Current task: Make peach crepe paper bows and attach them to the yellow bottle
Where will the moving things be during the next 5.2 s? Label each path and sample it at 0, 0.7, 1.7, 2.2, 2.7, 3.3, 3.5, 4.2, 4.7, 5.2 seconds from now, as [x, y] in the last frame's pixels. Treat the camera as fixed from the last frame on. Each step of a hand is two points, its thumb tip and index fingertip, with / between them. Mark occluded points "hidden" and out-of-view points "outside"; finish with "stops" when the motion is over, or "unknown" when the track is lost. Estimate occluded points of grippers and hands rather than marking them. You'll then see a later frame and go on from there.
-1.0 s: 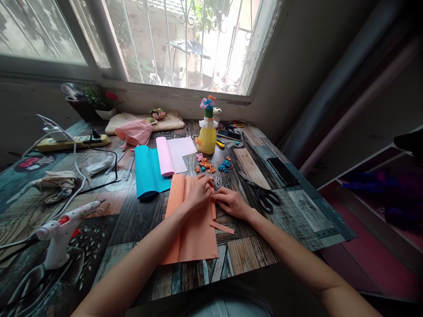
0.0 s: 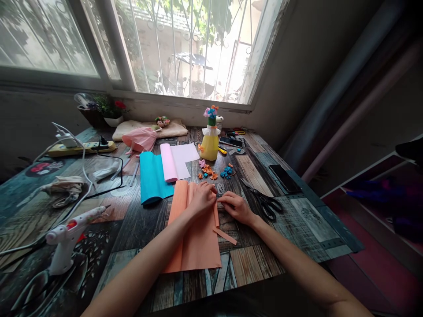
right hand: [224, 202]/[218, 202] [224, 209]/[215, 210] [224, 208]/[214, 209] [229, 198]/[223, 198] [224, 209]/[214, 209] [227, 200]/[220, 199] [227, 202]/[219, 202] [224, 209]/[214, 211] [226, 206]/[217, 205] [225, 208]/[214, 208]

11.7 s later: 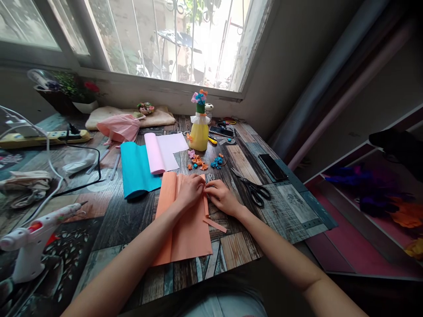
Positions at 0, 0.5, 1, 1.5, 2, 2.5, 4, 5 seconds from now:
left hand: [202, 184]/[205, 186] [200, 184]/[204, 185] [200, 185]/[204, 186] [200, 184]/[204, 186] [197, 182]/[203, 178] [187, 181]/[192, 179] [190, 179]/[196, 177] [198, 185]/[204, 186]
right hand: [211, 194]/[203, 194] [211, 195]/[202, 194] [210, 196]/[202, 194] [203, 205]/[202, 192] [204, 206]/[202, 193] [204, 206]/[202, 194] [204, 205]/[201, 192] [205, 202]/[202, 192]

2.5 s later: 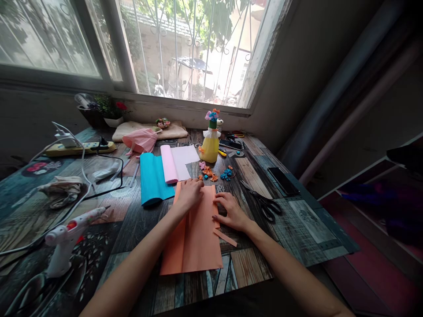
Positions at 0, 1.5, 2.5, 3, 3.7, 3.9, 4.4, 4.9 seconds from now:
left hand: [198, 191]/[203, 189] [202, 189]/[208, 188] [209, 196]/[215, 197] [207, 193]/[213, 194] [210, 197]/[214, 197] [210, 197]/[214, 198] [215, 199]/[215, 201] [213, 198]/[214, 201]
right hand: [214, 217]/[213, 204] [215, 215]/[212, 203] [216, 213]/[213, 202] [217, 212]/[214, 204] [221, 208]/[216, 204] stops

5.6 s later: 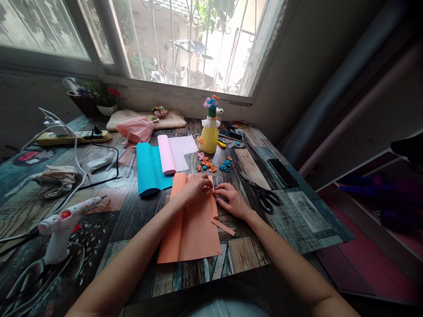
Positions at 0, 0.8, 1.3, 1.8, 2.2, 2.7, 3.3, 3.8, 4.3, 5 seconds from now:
left hand: [209, 187]/[211, 190] [208, 188]/[210, 191] [208, 185]/[210, 189] [207, 184]/[210, 188] stops

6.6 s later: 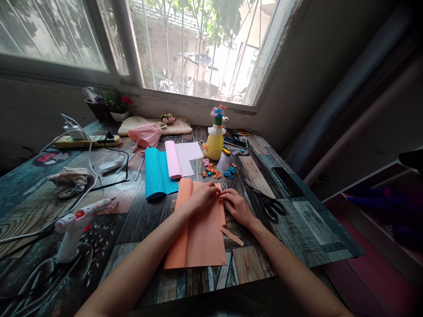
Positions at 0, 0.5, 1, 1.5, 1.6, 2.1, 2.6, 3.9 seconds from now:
left hand: [216, 194]/[221, 196] [216, 194]/[219, 198] [214, 193]/[221, 191] [215, 193]/[220, 195] [215, 193]/[219, 194] [217, 195]/[219, 198] [216, 193]/[219, 195] [191, 190]/[194, 190]
right hand: [226, 201]/[219, 200] [226, 200]/[219, 200] [226, 200]/[219, 200] [227, 199]/[220, 199] [227, 199]/[220, 199] [227, 199]/[221, 199] [227, 202]/[217, 199] [206, 198]/[192, 195]

